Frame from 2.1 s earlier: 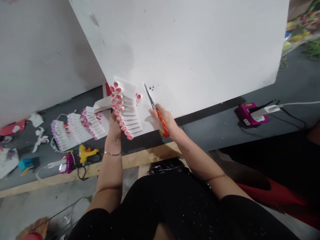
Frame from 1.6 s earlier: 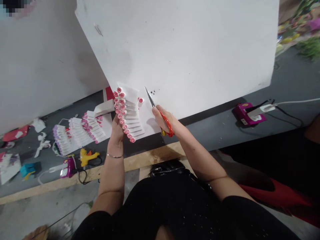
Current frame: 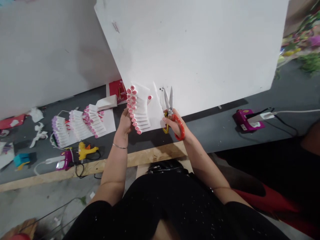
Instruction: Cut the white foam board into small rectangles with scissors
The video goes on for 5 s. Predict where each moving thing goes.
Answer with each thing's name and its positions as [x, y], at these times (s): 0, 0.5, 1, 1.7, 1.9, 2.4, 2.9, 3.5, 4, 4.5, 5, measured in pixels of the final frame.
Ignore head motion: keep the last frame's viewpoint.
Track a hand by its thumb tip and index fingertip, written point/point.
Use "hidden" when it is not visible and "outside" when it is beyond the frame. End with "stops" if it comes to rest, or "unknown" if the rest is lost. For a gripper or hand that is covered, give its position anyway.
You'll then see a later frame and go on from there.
large white foam board: [191, 50] [191, 51] [193, 54] [204, 46] [201, 42] [198, 27] [167, 17] [114, 28] [105, 58] stops
scissors with red and yellow handles: [171, 115] [171, 116] [178, 121] [189, 126] [187, 124] [195, 123] [195, 118] [196, 108] [194, 89] stops
white ribbed craft piece with red dots: [142, 108] [144, 111] [147, 109] [152, 108] [153, 107] [164, 109] [159, 111] [157, 119] [168, 112] [168, 110] [162, 111]
left hand: [136, 109]/[133, 111] [138, 109]/[135, 108] [139, 109]/[137, 108] [147, 105]/[142, 109] [148, 107]/[143, 110] [146, 96]/[144, 97] [139, 101]/[134, 102] [138, 123]/[133, 118] [153, 123]/[149, 122] [154, 120]/[150, 121] [152, 120]/[147, 122]

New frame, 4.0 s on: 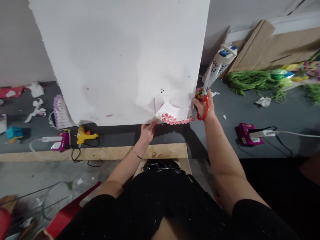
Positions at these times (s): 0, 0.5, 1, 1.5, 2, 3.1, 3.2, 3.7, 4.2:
large white foam board: [125, 43] [123, 46] [125, 44] [126, 60] [126, 61] [116, 39] [116, 39] [124, 37] [118, 47]
scissors with red and yellow handles: [205, 93] [205, 93] [204, 94] [221, 96] hidden [194, 102] stops
white ribbed craft piece with red dots: [174, 111] [174, 110] [170, 109] [178, 105] [184, 102] [163, 112] stops
left hand: [159, 120]/[154, 117] [160, 117]/[155, 117] [157, 117]/[152, 118] [162, 117]/[156, 118] [163, 116]/[158, 117] [144, 122]/[139, 123] [144, 121]/[139, 123] [142, 120]/[136, 124] [146, 124]/[139, 125]
right hand: [189, 99]/[196, 92] [189, 96]/[196, 91] [189, 95]/[196, 89] [212, 92]/[213, 94] unknown

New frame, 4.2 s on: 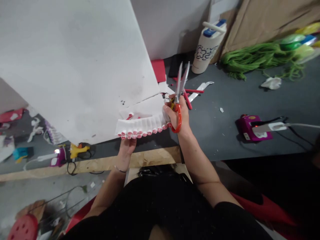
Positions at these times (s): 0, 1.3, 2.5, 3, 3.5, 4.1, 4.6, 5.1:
large white foam board: [75, 60] [94, 90] [88, 94] [91, 90] [84, 85] [78, 75] [79, 77] [82, 80]
scissors with red and yellow handles: [178, 102] [186, 99] [211, 117] [177, 159] [184, 137] [193, 109] [192, 98] [186, 94]
white ribbed craft piece with red dots: [143, 120] [160, 112] [154, 113] [162, 107] [159, 107] [155, 109] [158, 110] [155, 110]
left hand: [134, 131]/[128, 134] [138, 134]/[137, 129] [140, 131]/[137, 122] [146, 126]/[141, 123] [144, 127]/[137, 119] [141, 127]/[136, 124] stops
right hand: [163, 107]/[169, 99] [173, 105]/[180, 96] [202, 111]/[203, 114] [165, 159]/[169, 155] unknown

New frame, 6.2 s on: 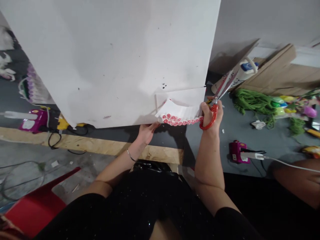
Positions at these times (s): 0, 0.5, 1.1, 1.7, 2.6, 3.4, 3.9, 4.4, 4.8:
large white foam board: [118, 43] [126, 59] [126, 59] [125, 57] [125, 55] [124, 53] [124, 59] [126, 46] [120, 42]
scissors with red and yellow handles: [214, 102] [218, 103] [218, 105] [216, 107] [217, 106] [219, 113] [217, 129] [212, 153] [220, 106]
left hand: [160, 122]/[154, 118] [161, 122]/[154, 113] [162, 123]/[158, 122] [162, 123]/[157, 121] [164, 122]/[159, 122] [166, 123]/[158, 121] [166, 121]/[159, 121] [165, 119]/[158, 119] [158, 122]/[151, 120]
right hand: [201, 104]/[206, 101] [202, 106]/[207, 102] [203, 107]/[210, 103] [203, 108]/[209, 105] [204, 108]/[209, 104] [209, 112]/[212, 108] [218, 126]/[210, 127] [206, 147]/[203, 145] [209, 102]/[212, 100]

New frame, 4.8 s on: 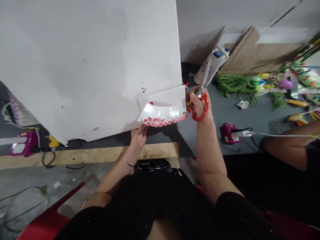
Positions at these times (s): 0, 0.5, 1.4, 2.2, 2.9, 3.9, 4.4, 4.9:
large white foam board: [94, 53] [97, 58] [98, 61] [107, 88] [106, 86] [103, 76] [97, 67] [99, 66]
scissors with red and yellow handles: [201, 95] [193, 90] [194, 91] [199, 88] [198, 88] [206, 95] [233, 90] hidden
white ribbed craft piece with red dots: [163, 109] [157, 109] [158, 110] [162, 109] [161, 109] [179, 131] [197, 130] [197, 130]
left hand: [148, 121]/[141, 121] [146, 122]/[140, 121] [147, 124]/[140, 118] [149, 126]/[147, 126] [147, 125]/[148, 130] [150, 118]/[147, 124] [150, 116]/[146, 122] [148, 114]/[145, 121]
right hand: [189, 93]/[193, 91] [180, 93]/[187, 87] [180, 95]/[187, 88] [187, 95]/[191, 89] [187, 96]/[192, 88] [195, 98]/[202, 94] [224, 88]/[222, 87] unknown

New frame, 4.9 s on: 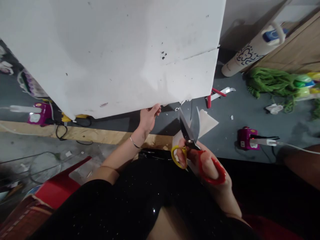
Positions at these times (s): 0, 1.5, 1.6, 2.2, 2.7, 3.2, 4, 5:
large white foam board: [115, 33] [108, 34] [107, 35] [103, 34] [102, 30] [102, 34] [102, 34] [108, 35]
left hand: [161, 102]/[157, 109] [157, 102]/[154, 107] [157, 102]/[154, 107] [158, 102]/[156, 109] [159, 101]/[156, 110] [159, 100]/[156, 110] [160, 100]/[157, 111] [153, 98]/[152, 106]

